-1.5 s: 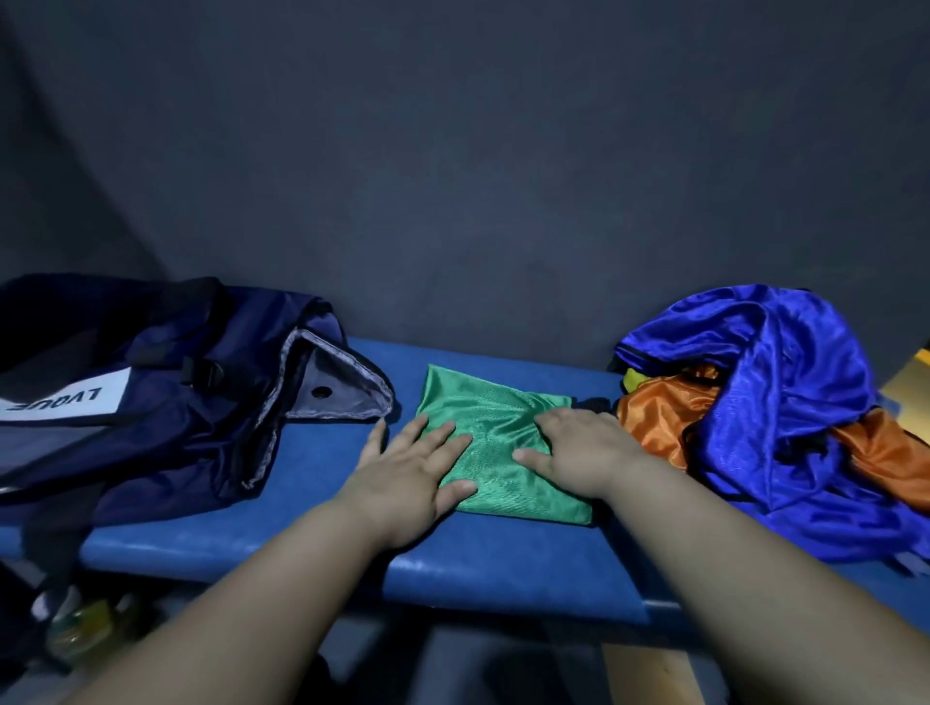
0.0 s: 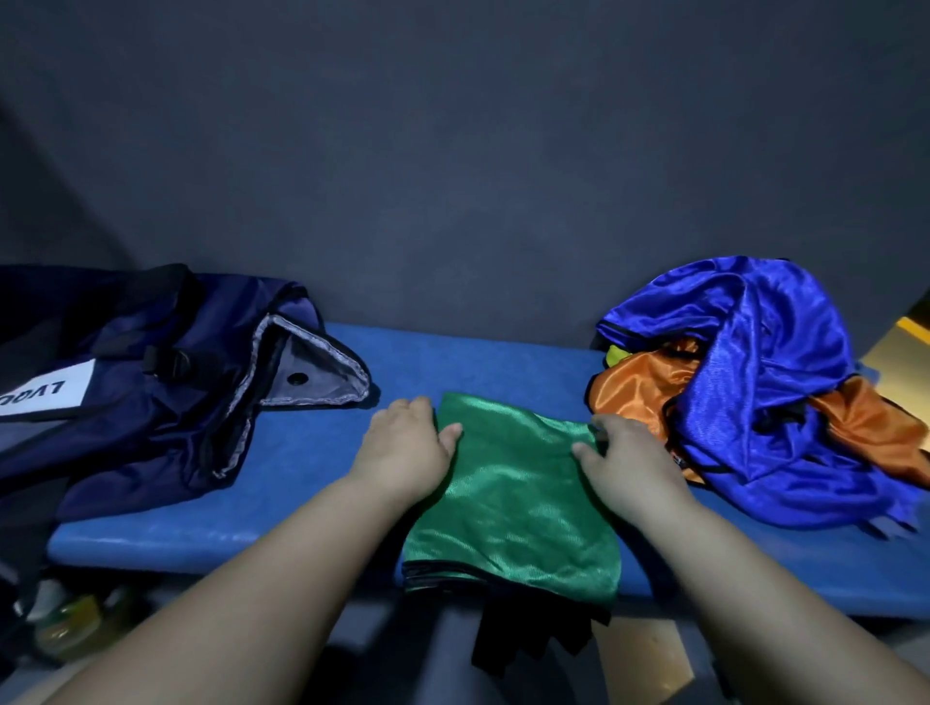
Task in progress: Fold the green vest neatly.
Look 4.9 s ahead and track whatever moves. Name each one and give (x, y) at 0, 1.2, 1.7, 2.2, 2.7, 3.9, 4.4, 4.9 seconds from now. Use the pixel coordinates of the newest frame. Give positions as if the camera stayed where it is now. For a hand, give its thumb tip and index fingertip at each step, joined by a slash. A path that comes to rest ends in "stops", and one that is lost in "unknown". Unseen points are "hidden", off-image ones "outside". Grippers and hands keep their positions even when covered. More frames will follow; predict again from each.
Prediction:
green satin vest: (511, 497) (548, 418) (534, 452) (530, 454) (535, 456) (527, 451) (534, 439) (520, 459)
left hand: (454, 417)/(424, 403) (471, 426)/(484, 395) (469, 445)/(467, 434) (470, 440)/(459, 417) (494, 490)/(521, 451) (444, 487)/(480, 432) (448, 437)/(454, 427) (441, 420)/(430, 413)
right hand: (571, 444)/(593, 417) (600, 431)/(617, 417) (590, 460)/(591, 464) (582, 460)/(611, 480) (592, 475)/(594, 438) (591, 513)/(575, 449) (604, 462)/(601, 454) (586, 437)/(586, 434)

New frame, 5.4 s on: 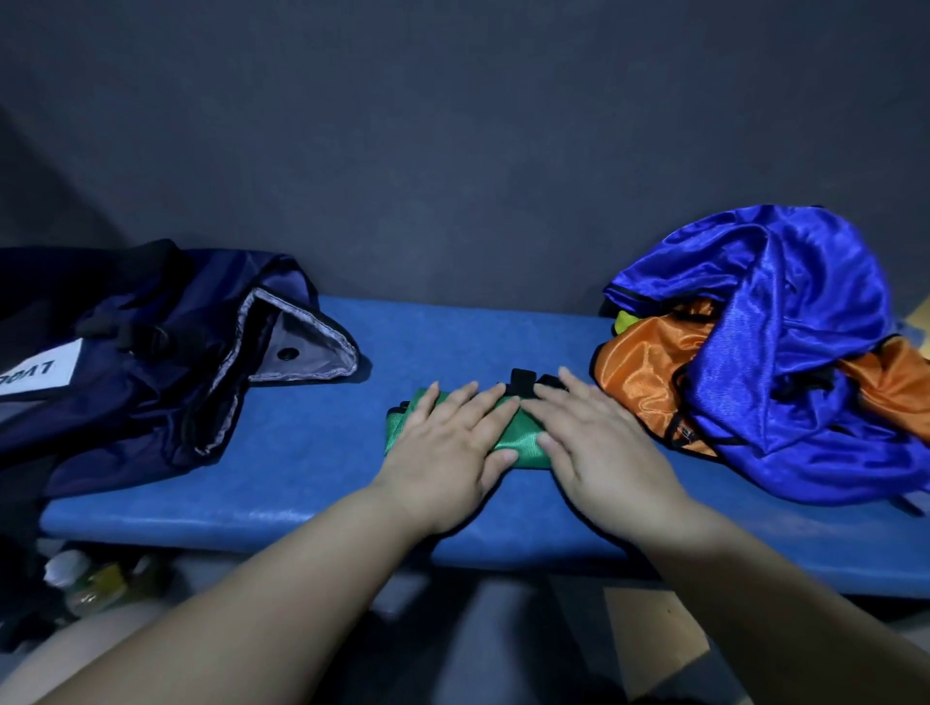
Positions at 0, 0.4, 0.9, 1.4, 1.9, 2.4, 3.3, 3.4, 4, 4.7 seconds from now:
green satin vest: (516, 432) (511, 429) (519, 430) (517, 428) (501, 377) (449, 315) (422, 301) stops
left hand: (519, 449)/(514, 391) (512, 442)/(495, 377) (475, 421)/(467, 374) (502, 446)/(503, 393) (488, 391)/(486, 350) (434, 320)/(433, 295) (407, 298)/(409, 281) stops
right hand: (541, 430)/(523, 396) (543, 452)/(527, 395) (581, 429)/(577, 402) (554, 438)/(546, 414) (537, 392)/(531, 362) (478, 325)/(471, 303) (436, 296)/(461, 276) (440, 295)/(462, 271) (436, 295)/(455, 282) (430, 294)/(454, 288)

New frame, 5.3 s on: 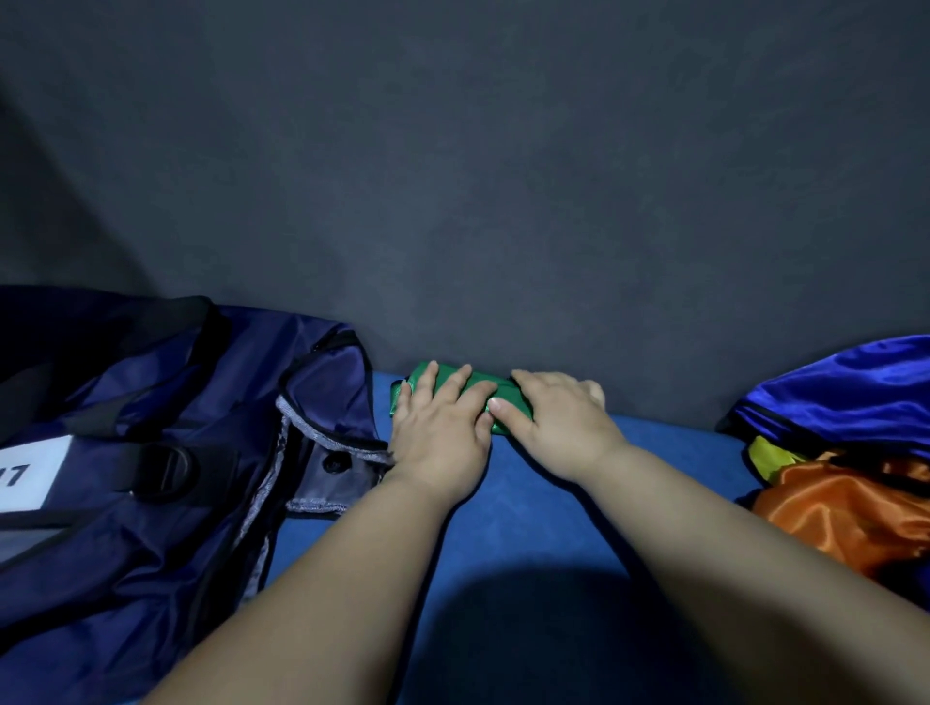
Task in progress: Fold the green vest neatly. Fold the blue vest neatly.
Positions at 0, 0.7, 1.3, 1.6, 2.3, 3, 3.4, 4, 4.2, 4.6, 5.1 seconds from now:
green satin vest: (494, 392) (502, 406) (502, 405) (506, 404) (505, 402) (504, 401) (499, 399) (498, 403) (498, 404) (524, 410) (524, 410)
left hand: (489, 402)/(489, 369) (488, 403)/(477, 365) (489, 401)/(478, 364) (490, 401)/(475, 363) (492, 399)/(473, 361) (492, 400)/(473, 360) (485, 398)/(467, 360) (502, 412)/(465, 363) (501, 412)/(465, 365) (563, 437)/(533, 374) outside
right hand: (492, 397)/(514, 365) (533, 395)/(524, 381) (533, 395)/(550, 395) (575, 402)/(589, 372) (533, 404)/(561, 381) (537, 416)/(543, 378) (515, 399)/(533, 378) (568, 438)/(568, 389) (568, 438)/(570, 391) (624, 449)/(634, 403) outside

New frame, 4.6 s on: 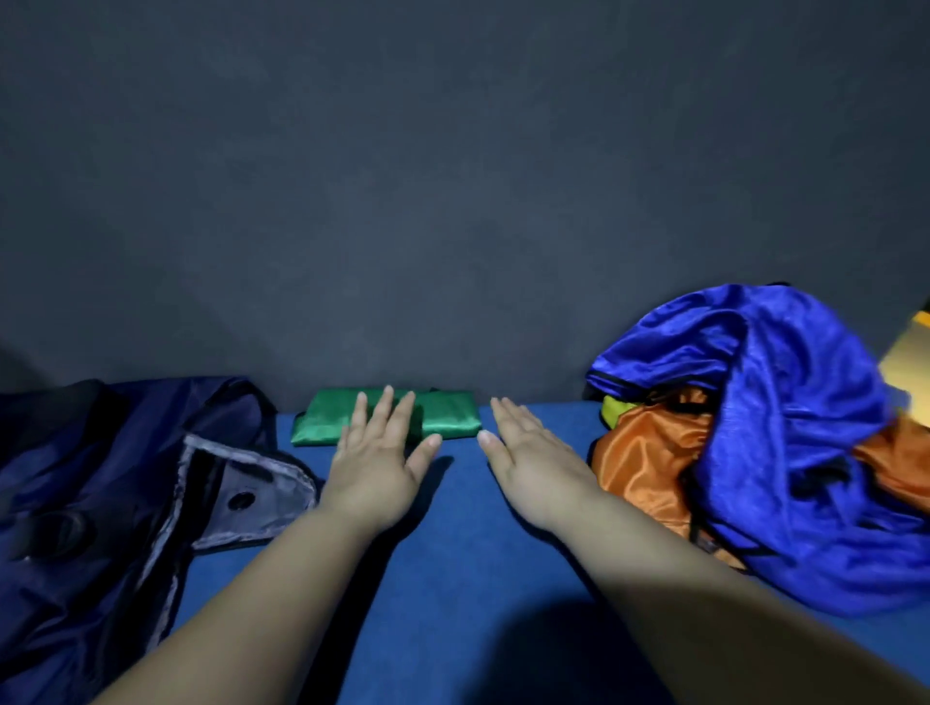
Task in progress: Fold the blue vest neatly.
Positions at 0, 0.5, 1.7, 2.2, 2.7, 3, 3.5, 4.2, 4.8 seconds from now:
blue satin vest: (792, 429) (792, 429) (804, 482) (736, 505) (595, 564) (601, 581) (577, 586) (574, 561) (596, 544)
left hand: (435, 431)/(408, 385) (746, 430)/(703, 393) (753, 349)/(759, 364) (688, 401)/(648, 372) (486, 426)/(449, 404) (477, 478)/(441, 423) (510, 656)/(480, 524) (464, 528)/(438, 464) (611, 619)/(574, 541)
right hand: (482, 430)/(494, 390) (851, 438)/(866, 397) outside/(858, 331) (778, 428)/(742, 406) (726, 447)/(724, 446) (691, 474)/(696, 455) (603, 523)/(599, 476) (586, 485)/(600, 505) (632, 417)/(634, 430)

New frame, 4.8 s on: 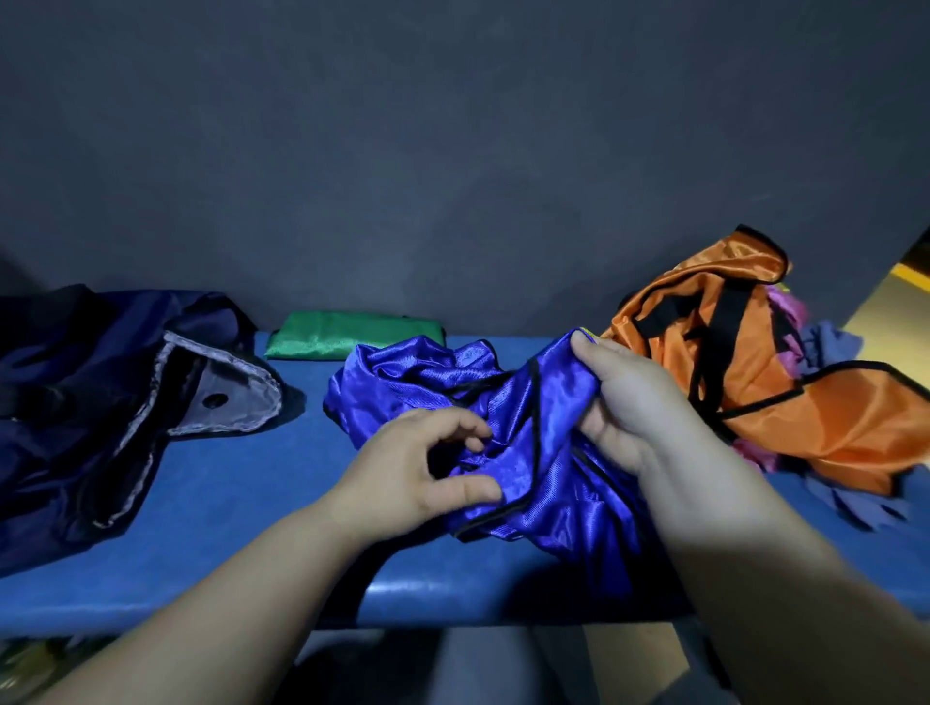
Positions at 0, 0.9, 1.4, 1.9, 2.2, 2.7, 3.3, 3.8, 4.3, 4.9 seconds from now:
blue satin vest: (516, 443) (509, 441) (501, 442) (492, 448) (508, 458) (537, 470) (540, 456) (535, 452) (507, 442) (525, 455)
left hand: (504, 490)/(494, 438) (469, 416)/(497, 417) (462, 373)/(477, 370) (472, 364)/(467, 364) (483, 369)/(438, 359) (491, 391)/(499, 385) (601, 523)/(586, 490) (529, 355)/(519, 402) (527, 405)/(543, 353) (556, 446)/(503, 334)
right hand: (565, 335)/(562, 346) (549, 368)/(543, 322) (532, 400)/(525, 336) (523, 422)/(516, 340) (551, 521)/(582, 473) (614, 392)/(635, 413) (605, 358)/(610, 346) (598, 367)/(622, 399) (562, 386)/(569, 342) (583, 355)/(587, 357)

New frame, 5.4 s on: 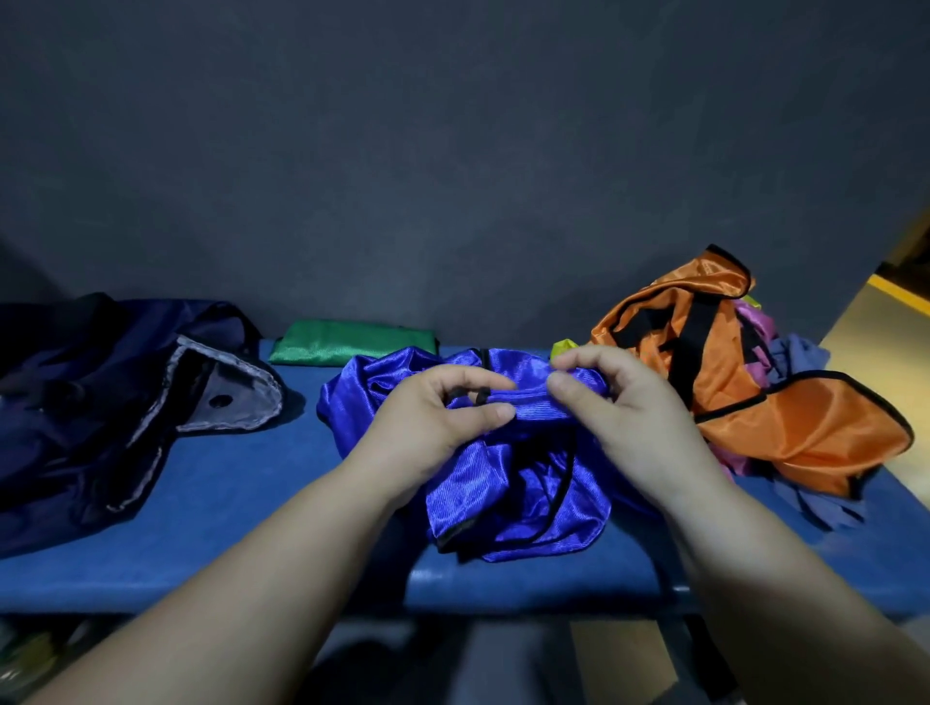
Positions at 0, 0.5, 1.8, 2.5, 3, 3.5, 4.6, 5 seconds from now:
blue satin vest: (497, 454) (493, 454) (405, 233) outside outside outside outside outside
left hand: (516, 412)/(518, 386) (499, 371)/(495, 385) unknown

